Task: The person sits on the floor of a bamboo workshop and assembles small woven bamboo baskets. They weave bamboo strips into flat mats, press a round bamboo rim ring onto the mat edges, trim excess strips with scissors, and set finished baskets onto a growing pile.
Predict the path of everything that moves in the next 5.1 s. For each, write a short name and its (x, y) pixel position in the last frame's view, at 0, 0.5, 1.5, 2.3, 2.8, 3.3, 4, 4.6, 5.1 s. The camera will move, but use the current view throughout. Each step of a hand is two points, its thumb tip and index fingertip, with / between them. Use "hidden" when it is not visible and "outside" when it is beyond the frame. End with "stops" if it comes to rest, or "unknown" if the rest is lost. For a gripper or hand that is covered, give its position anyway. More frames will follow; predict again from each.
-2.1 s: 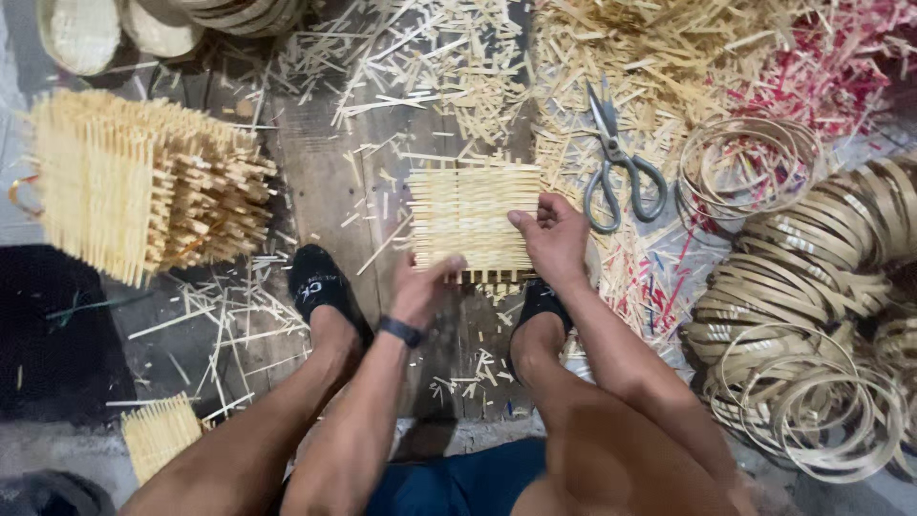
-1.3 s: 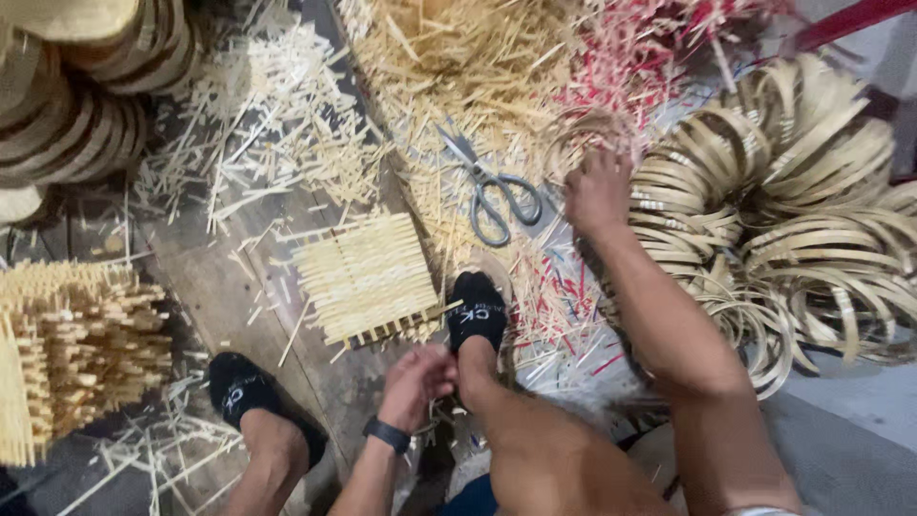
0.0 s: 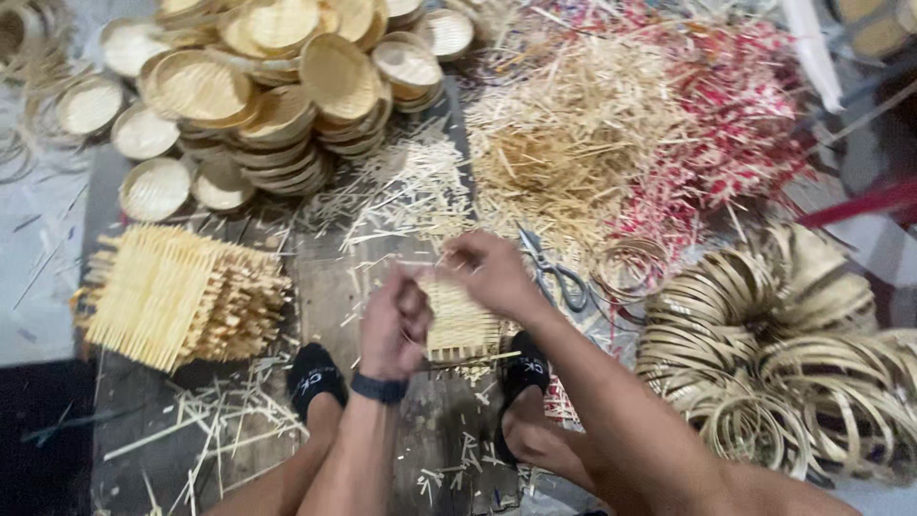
round wooden mold with block handle: hidden hidden hidden hidden hidden hidden hidden (447, 300) (429, 323)
thin bamboo rim ring: (456, 304) (429, 311) (443, 316) (445, 318) (447, 319) (458, 326) (460, 326) (442, 324) (426, 322)
left hand: (389, 266)/(415, 278) (398, 271)/(394, 287) (409, 315)/(402, 310) (412, 312)/(406, 309) (414, 312)/(405, 309) (448, 286)/(449, 284) (456, 286)/(446, 297) (437, 325)/(440, 318) (450, 338)/(405, 304)
right hand: (438, 271)/(449, 253) (455, 263)/(461, 290) (477, 305)/(480, 296) (481, 308)/(484, 302) (480, 309)/(485, 302) (453, 360)/(449, 375) (477, 303)/(482, 311) (618, 304)/(631, 295) (545, 322)/(560, 296)

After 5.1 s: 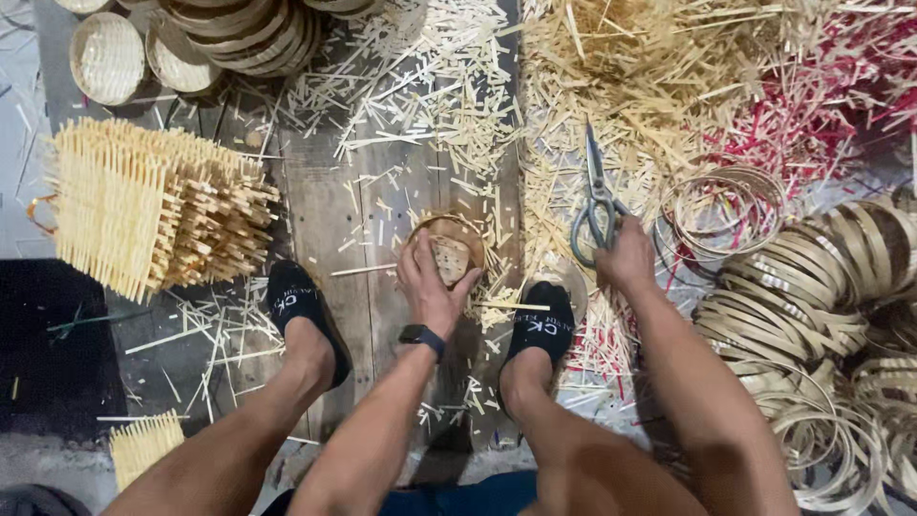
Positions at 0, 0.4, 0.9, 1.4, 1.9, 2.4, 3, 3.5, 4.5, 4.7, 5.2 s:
grey-handled scissors: (598, 196) (567, 254) (557, 231) (542, 227) (549, 232) (539, 228) (543, 231) (542, 231) (599, 199) (595, 191) (595, 191)
round wooden mold with block handle: (449, 254) (470, 233) (466, 233) (465, 230) (464, 236) (460, 234) (463, 238) (462, 235) (466, 251) (483, 269) (484, 249)
thin bamboo rim ring: (446, 252) (473, 239) (473, 237) (473, 236) (470, 241) (465, 239) (465, 243) (466, 241) (468, 253) (487, 261) (482, 261)
left hand: (473, 273)/(420, 230) (497, 270)/(484, 208) (482, 267)/(457, 208) (481, 265)/(467, 213) (461, 268)/(479, 225) (478, 269)/(464, 217) (478, 270)/(458, 218) (462, 276)/(491, 235) (442, 224)/(445, 227) (476, 234)/(476, 223) (442, 230)/(461, 235)
right hand: (595, 254)/(622, 224) (574, 277)/(601, 261) (571, 251)/(602, 230) (575, 248)/(597, 232) (566, 247)/(590, 233) (559, 250)/(590, 230) (566, 241)/(581, 229) (552, 253)/(593, 233) (586, 243)/(608, 225) (522, 254)/(525, 244) (517, 264)/(520, 278)

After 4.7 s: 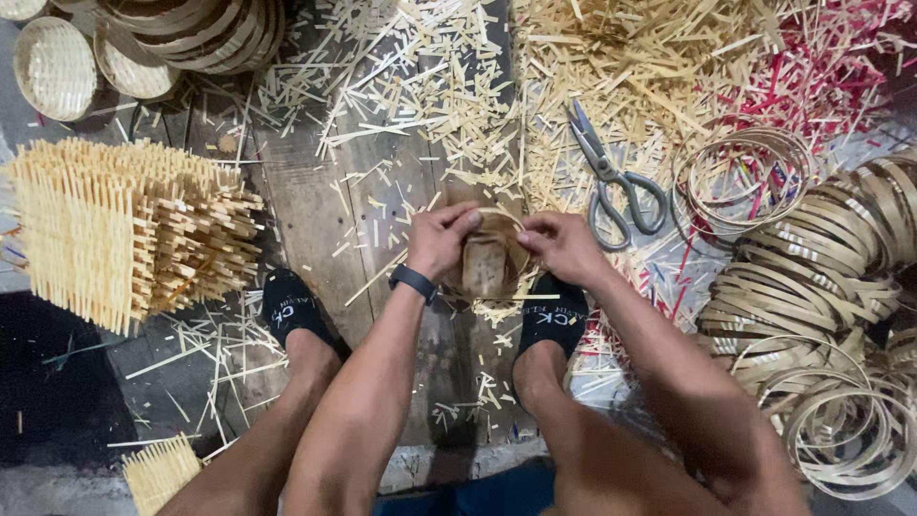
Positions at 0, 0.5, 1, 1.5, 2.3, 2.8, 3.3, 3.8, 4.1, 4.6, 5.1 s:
round wooden mold with block handle: (486, 262) (485, 241) (473, 240) (471, 267) (446, 241) (436, 228) (443, 222) (422, 243) hidden hidden hidden
thin bamboo rim ring: (489, 247) (484, 248) (481, 239) (491, 220) hidden hidden hidden hidden hidden hidden hidden
woven bamboo mat: (75, 236) (75, 236) (75, 236) (75, 236) (75, 236) (75, 236) (35, 199) (271, 173) (481, 229) (470, 222) (338, 195)
left hand: (474, 219)/(473, 208) (438, 218)/(458, 221) (454, 247)/(455, 250) (478, 201)/(485, 192) (462, 208)/(471, 209) (194, 194)/(111, 185) (142, 224)/(114, 214) (350, 264)/(340, 248) (481, 307)/(472, 281) (394, 237)/(401, 233) (415, 230)/(385, 214)
right hand: (525, 237)/(527, 225) (521, 248)/(525, 262) (517, 245)/(520, 254) (504, 252)/(514, 233) (525, 225)/(494, 220) (513, 232)/(507, 235) (520, 224)/(516, 240) (554, 207)/(522, 216) (526, 227)/(528, 213) (537, 221)/(539, 215) (530, 214)/(532, 211)

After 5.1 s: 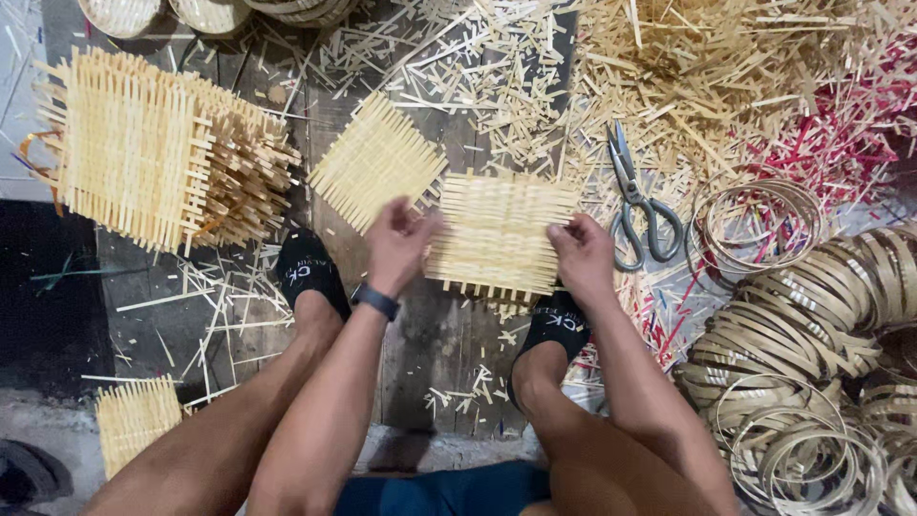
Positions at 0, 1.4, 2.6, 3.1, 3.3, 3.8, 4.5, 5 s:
thin bamboo rim ring: hidden hidden (490, 381) (460, 263) (496, 270) (491, 229) (492, 224) (494, 222)
left hand: (436, 223)/(408, 202) (445, 236)/(416, 204) (433, 249)/(475, 286) (382, 190)/(400, 202) (446, 197)/(450, 225) (436, 190)/(437, 193) (449, 218)/(439, 210) (452, 217)/(444, 209)
right hand: (550, 227)/(551, 225) (700, 286)/(705, 284) (447, 355)/(470, 310) (557, 223)/(518, 228) (562, 217)/(544, 244) (541, 228)/(546, 220) (536, 222)/(547, 215) (536, 220)/(545, 213)

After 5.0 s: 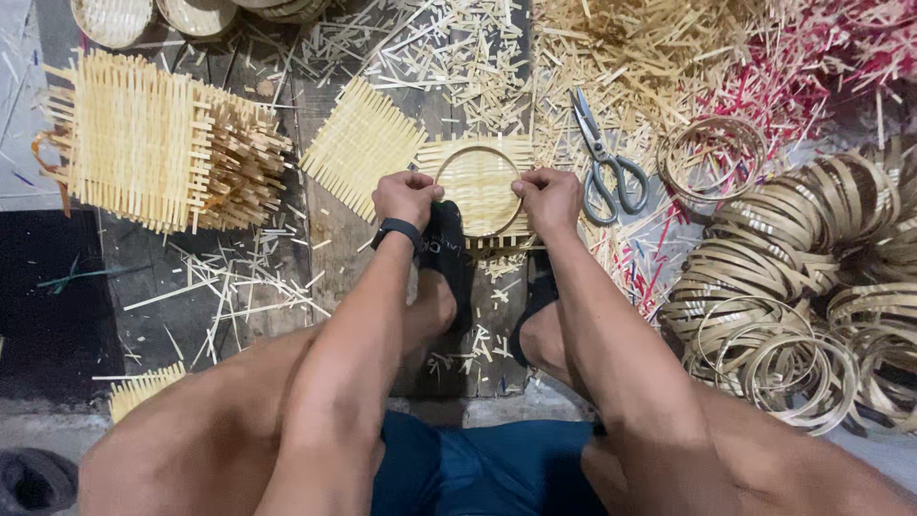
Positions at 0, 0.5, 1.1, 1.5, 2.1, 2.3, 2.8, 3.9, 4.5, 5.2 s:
grey-handled scissors: (600, 155) (600, 155) (600, 155) (600, 155) (600, 155) (600, 155) (596, 168) (563, 212) (561, 201) (556, 195)
round wooden mold with block handle: hidden hidden hidden hidden (484, 198) (482, 167) (477, 190) (489, 197) stops
left hand: (437, 191)/(429, 184) (437, 193)/(432, 188) (484, 156)/(485, 158) (487, 152)/(479, 157) (480, 181)/(480, 149) (468, 207)/(488, 204) (498, 204)/(480, 159) (505, 226)/(489, 168) (500, 228)/(463, 174) (482, 231)/(500, 190)
right hand: (515, 184)/(523, 177) (516, 189)/(521, 182) (478, 242)/(475, 262) (517, 184)/(520, 189) (630, 137)/(645, 140) (672, 191)/(691, 188) (596, 212)/(617, 186) (570, 235)/(595, 213) (576, 215)/(595, 205) (568, 209)/(595, 200)

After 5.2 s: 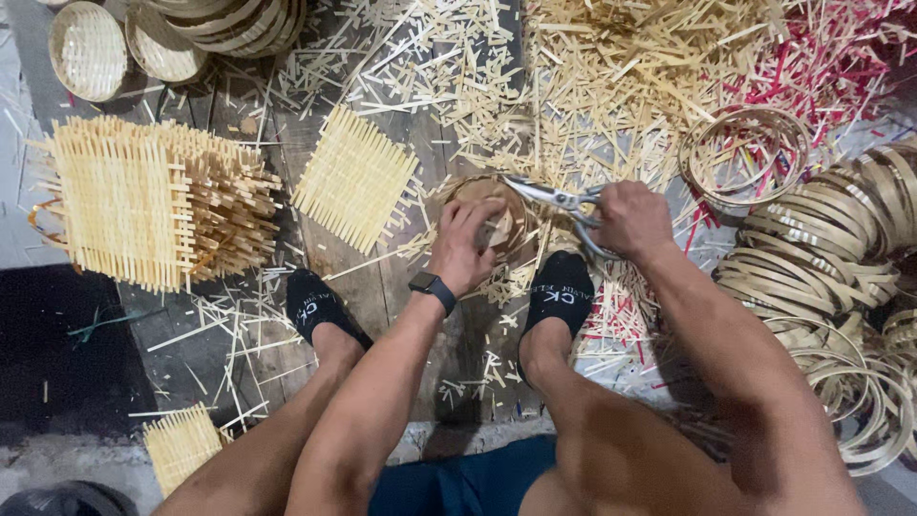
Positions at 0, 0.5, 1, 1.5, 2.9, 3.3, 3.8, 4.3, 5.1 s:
grey-handled scissors: (566, 201) (569, 199) (558, 197) (548, 198) (619, 173) stops
round wooden mold with block handle: (483, 215) (477, 214) (478, 211) (484, 215) (498, 235) (504, 242) (491, 230) (523, 232) (527, 231)
thin bamboo rim ring: (481, 215) (475, 213) (478, 211) (482, 215) (495, 232) (503, 241) (491, 232) (503, 215) hidden
left hand: (485, 250)/(500, 207) (503, 239)/(465, 195) (501, 237)/(494, 199) (483, 240)/(473, 188) (482, 202)/(478, 195) (486, 203)/(485, 199) (474, 249)/(475, 243) (492, 216)/(489, 202) (408, 121)/(426, 138)
right hand: (581, 215)/(611, 202) (585, 213)/(613, 197) (569, 220)/(604, 189) (572, 219)/(596, 197) (586, 213)/(604, 183) (531, 218)/(533, 219) (527, 233)/(528, 238) (510, 238)/(521, 224) (550, 234)/(527, 222)

